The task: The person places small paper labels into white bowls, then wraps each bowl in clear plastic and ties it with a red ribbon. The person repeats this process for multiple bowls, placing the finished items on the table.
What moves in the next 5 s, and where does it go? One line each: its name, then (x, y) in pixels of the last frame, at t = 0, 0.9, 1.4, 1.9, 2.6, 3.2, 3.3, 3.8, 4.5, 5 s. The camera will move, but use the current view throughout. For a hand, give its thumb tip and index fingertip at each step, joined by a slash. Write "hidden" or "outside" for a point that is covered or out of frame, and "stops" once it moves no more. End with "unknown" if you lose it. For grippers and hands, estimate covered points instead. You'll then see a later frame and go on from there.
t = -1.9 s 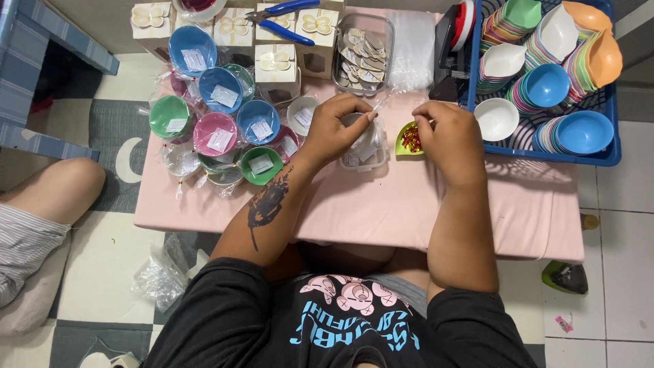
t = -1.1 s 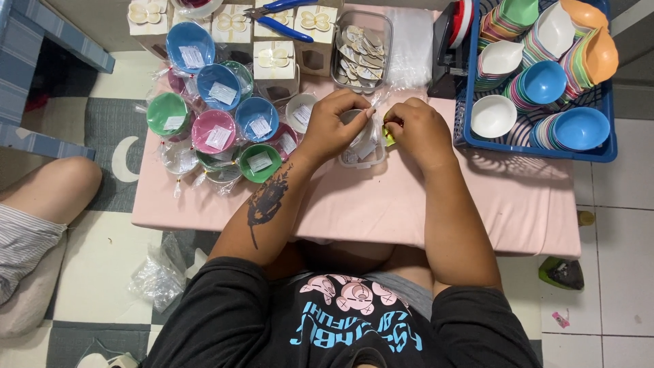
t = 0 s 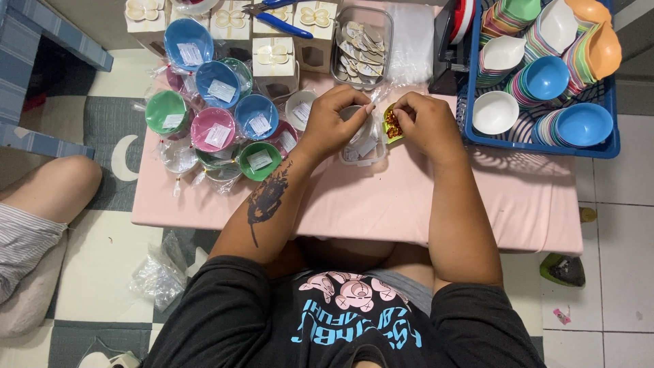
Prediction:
small red ribbon tie: hidden (391, 103) (381, 107) stops
right hand: (400, 116)/(398, 113) (395, 104)/(391, 97) (386, 97)/(392, 99) (385, 100)/(387, 103) (386, 107)/(382, 102) (382, 110)/(381, 110) (382, 109)/(381, 110) (385, 104)/(385, 106) (376, 106)/(382, 100) (379, 108)/(385, 106)

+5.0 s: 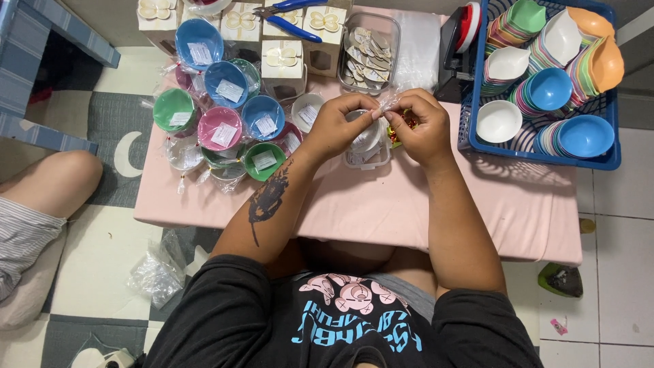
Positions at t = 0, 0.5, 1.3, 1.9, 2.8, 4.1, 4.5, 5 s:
left hand: (376, 116)/(378, 117) (373, 108)/(376, 109) (376, 113)/(384, 112) (379, 115)/(384, 118) (377, 126)/(376, 132) (377, 119)/(386, 108) stops
right hand: (385, 114)/(391, 112) (392, 108)/(394, 110) (380, 115)/(385, 114) (380, 115)/(389, 116) (385, 129)/(386, 119) (387, 115)/(388, 116) stops

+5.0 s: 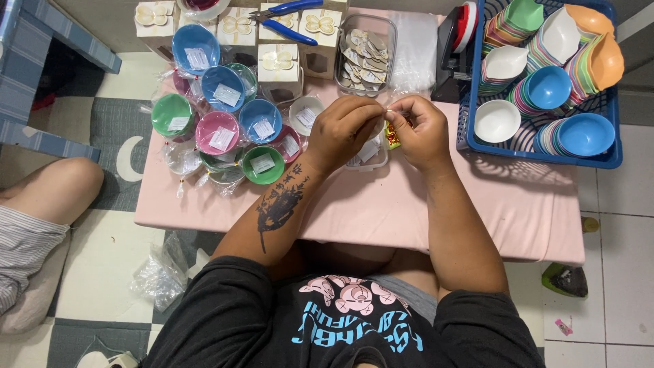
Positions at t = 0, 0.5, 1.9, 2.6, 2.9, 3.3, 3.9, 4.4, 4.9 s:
right hand: (387, 114)/(390, 115) (386, 116)/(391, 115) (384, 122)/(392, 100) (382, 118)/(392, 99) (382, 119)/(382, 111) (385, 117)/(387, 116) stops

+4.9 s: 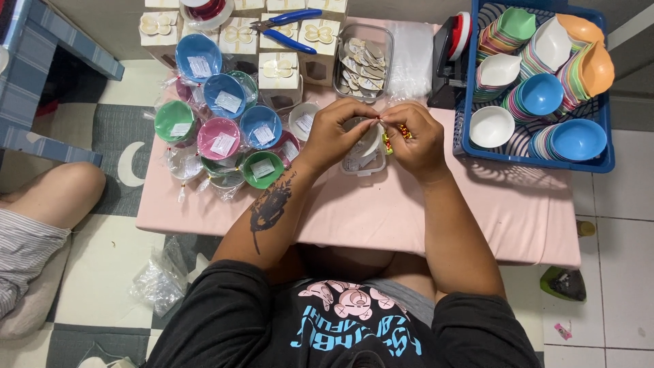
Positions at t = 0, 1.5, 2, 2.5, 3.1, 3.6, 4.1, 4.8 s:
white bowl wrapped in clear plastic: (362, 137) (362, 137) (361, 137) (363, 134) (368, 134) (370, 125) (368, 123) (384, 110)
left hand: (374, 123)/(376, 116) (375, 125)/(377, 112) (375, 125)/(376, 112) (372, 128)/(378, 123) (384, 126)/(386, 125) (377, 117)/(380, 111) (374, 117)/(378, 105) (373, 119)/(363, 79)
right hand: (383, 119)/(386, 122) (383, 116)/(383, 115) (385, 114)/(385, 115) (388, 117)/(385, 122) (397, 119)/(400, 124) (397, 115)/(394, 117) (385, 116)/(385, 116) (412, 100)/(410, 108)

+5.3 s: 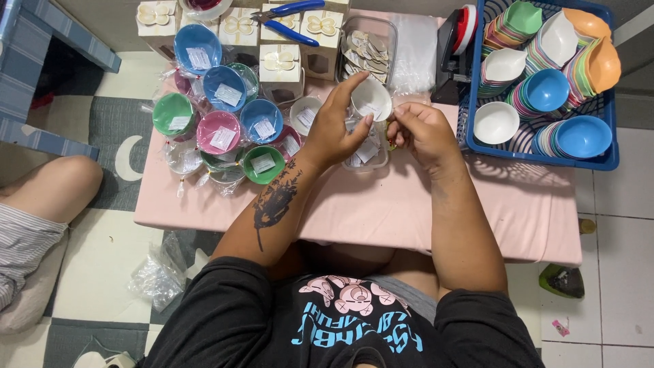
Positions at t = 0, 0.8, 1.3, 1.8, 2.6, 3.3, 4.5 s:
white bowl wrapped in clear plastic: (371, 101) (375, 88) (343, 82) (217, 82) (229, 35) (243, 50) (225, 24)
left hand: (371, 117)/(367, 72) (362, 99)/(347, 62) (345, 91)/(326, 67) (215, 89)/(199, 66) (217, 37)/(218, 15) (237, 47)/(238, 24) (377, 113)/(384, 107)
right hand: (398, 107)/(394, 115) (385, 121)/(383, 120) (386, 114)/(385, 98) (384, 114)/(384, 99) (380, 122)/(379, 105) (380, 123)/(378, 106) (397, 117)/(402, 98)

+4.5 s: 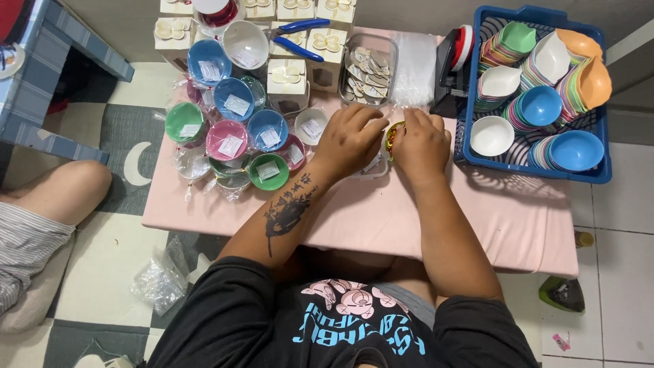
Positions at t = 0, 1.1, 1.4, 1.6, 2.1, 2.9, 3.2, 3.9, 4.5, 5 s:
empty clear plastic bag: hidden (414, 70) (414, 70) (414, 70) (412, 71) (413, 75) (410, 92) (388, 103) (382, 109) (371, 112)
left hand: (382, 127)/(388, 121) (380, 127)/(383, 127) (380, 129)/(384, 126) (380, 131)/(383, 127) (379, 131)/(380, 128) (377, 131)/(382, 123) (377, 126)/(382, 104) (360, 112)/(363, 104) (357, 108)/(363, 94) (352, 107)/(362, 95)
right hand: (400, 131)/(405, 113) (410, 125)/(418, 100) (409, 121)/(417, 98) (409, 118)/(419, 93) (412, 105)/(414, 89) (418, 118)/(419, 117) (428, 110)/(430, 109) (401, 112)/(417, 99) (408, 111)/(406, 99) (407, 119)/(392, 107)

